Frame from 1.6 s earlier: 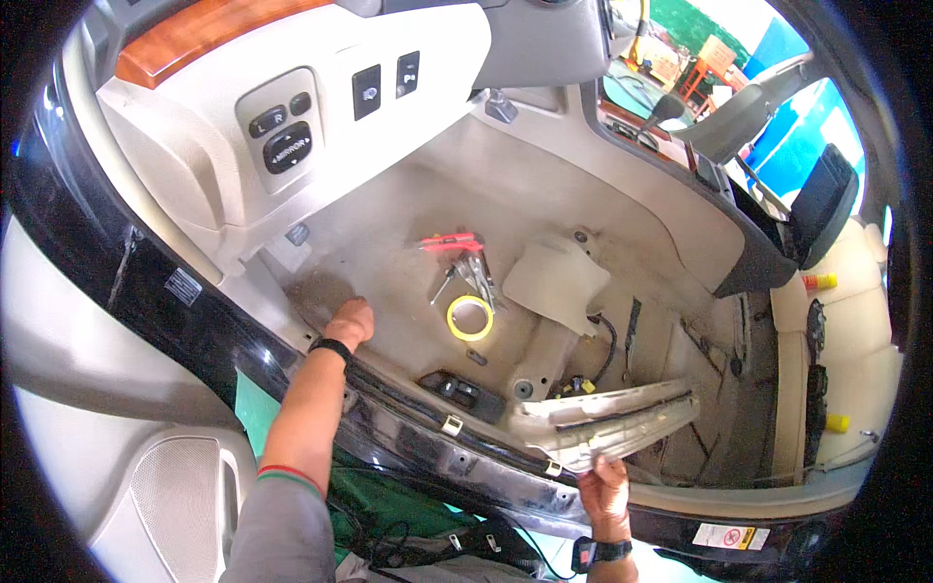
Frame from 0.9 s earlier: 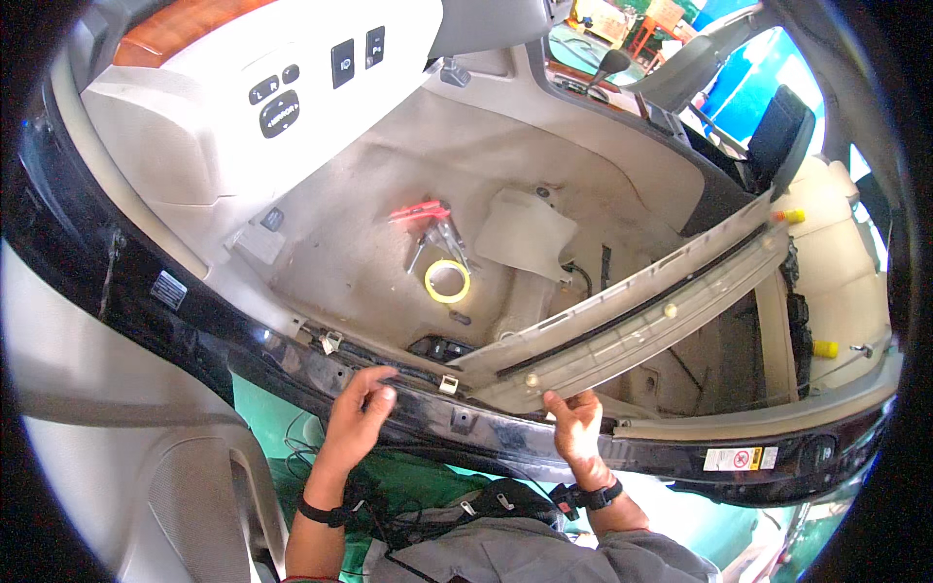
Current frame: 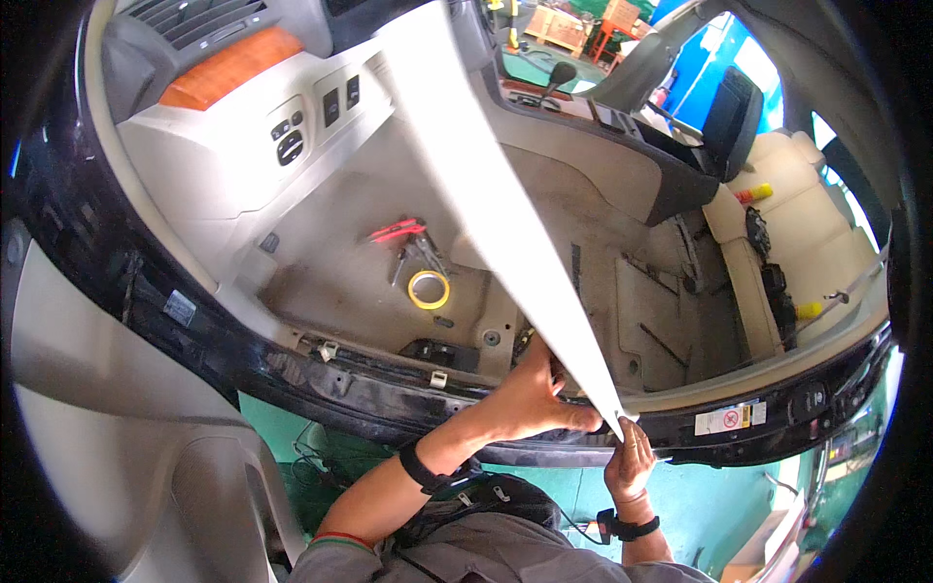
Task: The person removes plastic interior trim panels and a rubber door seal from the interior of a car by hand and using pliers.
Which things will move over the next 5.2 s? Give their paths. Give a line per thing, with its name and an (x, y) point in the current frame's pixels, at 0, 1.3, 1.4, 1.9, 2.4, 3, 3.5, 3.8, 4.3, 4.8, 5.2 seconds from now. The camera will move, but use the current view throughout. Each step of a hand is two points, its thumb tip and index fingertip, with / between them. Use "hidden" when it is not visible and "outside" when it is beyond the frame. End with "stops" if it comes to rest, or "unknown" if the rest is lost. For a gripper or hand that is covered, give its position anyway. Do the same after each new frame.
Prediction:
long beige door sill trim: (503, 226) (401, 372) (395, 376) (396, 389) (398, 387) (472, 397) (470, 407) (464, 400) (387, 388) (363, 390) (357, 390)
left hand: (596, 426)/(592, 357) (442, 395)/(457, 405) (419, 382)/(431, 391) (417, 405)/(423, 423) (419, 413)/(425, 430) (371, 345)/(356, 338) (363, 347)/(347, 349) (367, 345)/(352, 343) (322, 387)/(310, 392) (330, 388)/(330, 404) (331, 391)/(335, 404)
right hand: (627, 442)/(626, 419) (553, 466)/(565, 396) (545, 451)/(549, 383) (529, 448)/(533, 378) (516, 413)/(527, 376) (504, 416)/(525, 384) (661, 355)/(639, 375) (589, 369)/(587, 384) (411, 264)/(423, 291) (333, 250)/(337, 268) (338, 308)/(347, 324)

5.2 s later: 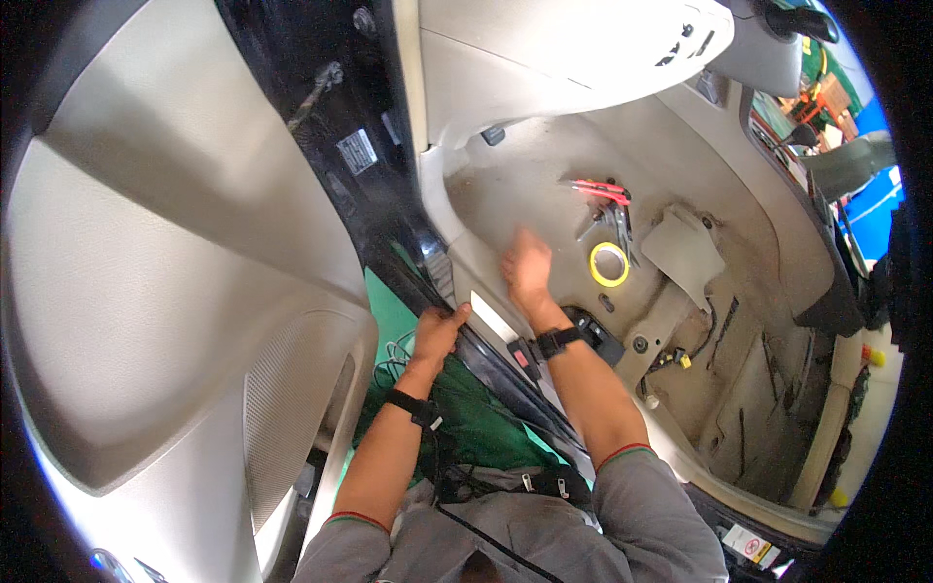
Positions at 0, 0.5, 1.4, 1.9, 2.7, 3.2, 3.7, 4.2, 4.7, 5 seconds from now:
long beige door sill trim: (507, 321) (557, 349) (596, 378) (600, 368) (593, 329) stops
yellow tape roll: (609, 264) (609, 264) (609, 264) (609, 264) (609, 264) (609, 264) (609, 264) (600, 268) (608, 222) (594, 223)
wire harness with yellow and white connectors: (682, 359) (682, 359) (682, 359) (682, 359) (711, 346) (685, 335) (683, 349) stops
left hand: (468, 305)/(461, 318) (455, 306)/(444, 318) (485, 267)/(476, 266) (506, 263)/(498, 258) (502, 270)/(497, 265) (507, 274)/(501, 269) (506, 275)/(502, 271) (504, 274)/(499, 270) stops
right hand: (523, 229)/(526, 250) (663, 359)/(654, 381) (681, 420)/(671, 435) (668, 415)/(667, 427) (742, 355)/(727, 355) (631, 294)/(647, 299) (604, 262)/(625, 234) (603, 261)/(614, 251) (606, 221)/(623, 230) (585, 222)/(617, 219)

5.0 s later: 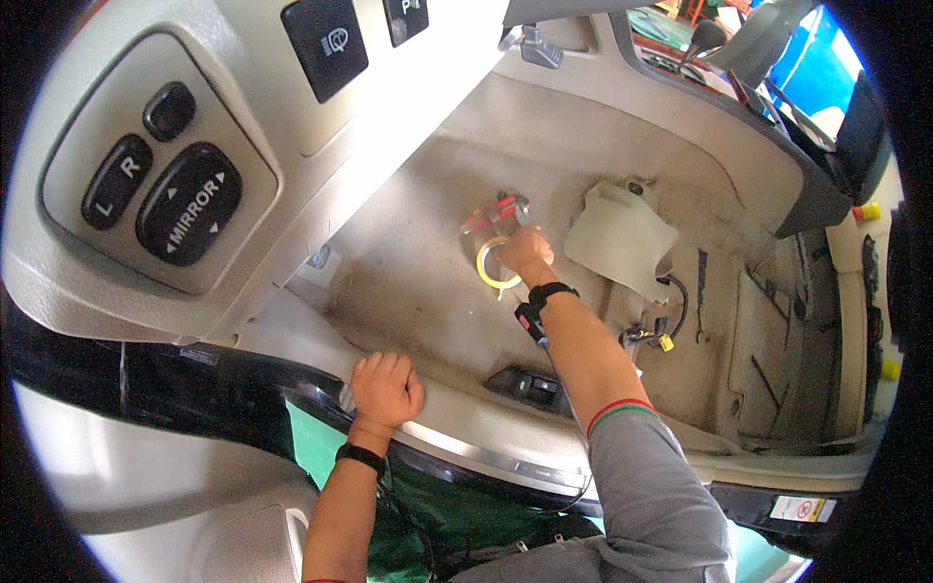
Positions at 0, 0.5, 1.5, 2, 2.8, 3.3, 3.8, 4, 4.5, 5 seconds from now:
yellow tape roll: (500, 262) (498, 221) (543, 290) (629, 285) (741, 414) (666, 486) (659, 483) (660, 485) (659, 482) (661, 473)
bunch of hand tools with red cutter and pliers: (500, 219) (511, 222) (535, 255) (610, 278) (734, 382) (660, 455) stops
curved beige kick panel: (621, 238) (621, 238) (621, 238) (631, 226) (707, 322) (623, 398) (619, 389) (620, 391) (616, 391) (615, 401)
left hand: (413, 375)/(403, 377) (414, 377)/(404, 379) (413, 377)/(404, 377) (415, 373)/(405, 375) (412, 368)/(403, 370) (412, 361)/(403, 363) (411, 358)/(403, 363) (412, 362)/(404, 363) (414, 369)/(405, 368) (438, 528)/(452, 521)
right hand: (498, 256)/(533, 233) (504, 216)/(515, 220) (545, 281)/(558, 252) (609, 273)/(607, 268) (731, 377)/(726, 376) (648, 456)/(648, 455) (641, 453)/(644, 447) (642, 453)/(645, 450) (638, 457)/(641, 455) (636, 474)/(634, 470)

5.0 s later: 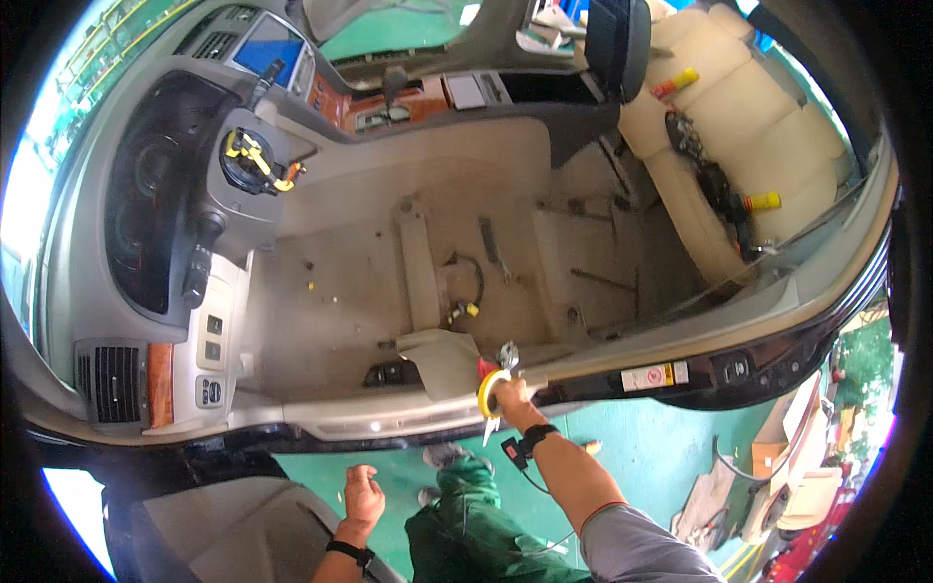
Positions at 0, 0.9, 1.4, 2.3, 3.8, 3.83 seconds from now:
yellow tape roll: (493, 394) (615, 382) (615, 367) (545, 34) (486, 49) (481, 54)
bunch of hand tools with red cutter and pliers: (493, 377) (589, 383) (610, 367) (552, 63) (482, 49) (479, 53)
curved beige kick panel: (442, 360) (510, 322) (516, 275) (498, 19) (459, 53) (459, 53)
left hand: (369, 480)/(372, 472) (373, 201)/(366, 194) (313, 146)/(311, 129) (308, 171)/(303, 154) (310, 160)/(308, 155) (310, 159)/(307, 155)
right hand: (491, 399)/(487, 397) (590, 367)/(585, 369) (594, 339)/(593, 340) (537, 22)/(534, 27) (499, 40)/(496, 52) (501, 42)/(498, 53)

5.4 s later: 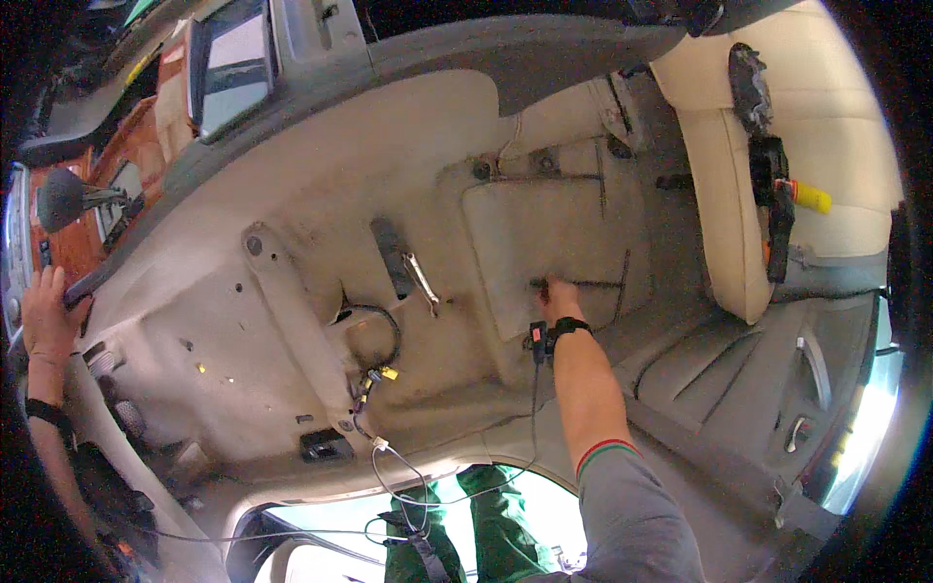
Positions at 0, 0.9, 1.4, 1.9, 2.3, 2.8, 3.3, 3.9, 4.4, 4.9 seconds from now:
dark T-handle wrench: (583, 284) (571, 209) (617, 190) hidden hidden hidden hidden hidden hidden hidden
dark T-handle wrench: (547, 178) (566, 188) (602, 191) hidden hidden hidden hidden hidden hidden hidden
small dark plastic cover: (544, 162) (544, 162) (544, 162) (544, 162) (520, 186) (535, 230) (592, 205) (460, 307) (489, 318) (516, 328)
silver spanners: (421, 281) (421, 281) (421, 281) (421, 281) (421, 281) (421, 281) (421, 281) (421, 281) (439, 280) (545, 269)
left hand: (72, 300)/(56, 270) (66, 315)/(48, 280) (78, 316)/(61, 283) (76, 320)/(58, 284) (70, 314)/(52, 279) (70, 310)/(54, 278) (86, 302)/(60, 289) (83, 299)/(63, 265) (104, 279)/(76, 264) (109, 269)/(97, 244)
right hand: (540, 283)/(544, 288) (509, 228)/(522, 221) (583, 249)/(580, 260) (556, 153)/(572, 139) (518, 202)/(528, 188) (529, 246)/(539, 237) (593, 211)/(596, 209) (467, 303)/(465, 291) (442, 302)/(458, 296) (523, 289)/(532, 276)

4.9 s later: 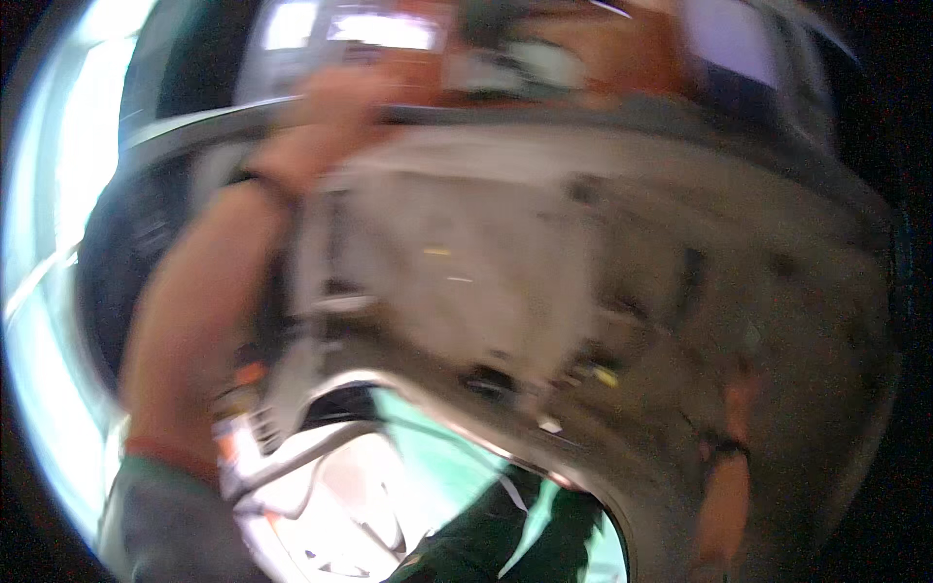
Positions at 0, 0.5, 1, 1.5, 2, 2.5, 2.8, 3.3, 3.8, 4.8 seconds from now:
small dark plastic cover: (699, 381) (708, 401) (575, 487) (572, 535) (549, 537) (686, 423) (804, 366) (804, 366) (804, 366) hidden
silver spanners: (751, 347) (775, 360) stops
left hand: (379, 129)/(375, 100) (336, 122)/(308, 94) (325, 103)/(337, 57) (577, 451)/(584, 433) (491, 488)/(491, 483) (416, 484)/(419, 485) (420, 483)/(421, 487) (417, 498)/(405, 501) (422, 510)/(420, 506) (414, 534)/(412, 528)
right hand: (722, 351)/(733, 344) (717, 380)/(715, 389) (586, 467)/(583, 458) (583, 533)/(589, 524) (557, 531)/(558, 520) (699, 431)/(691, 422) (708, 451)/(696, 444) (542, 539)/(537, 531) outside/(525, 580) outside

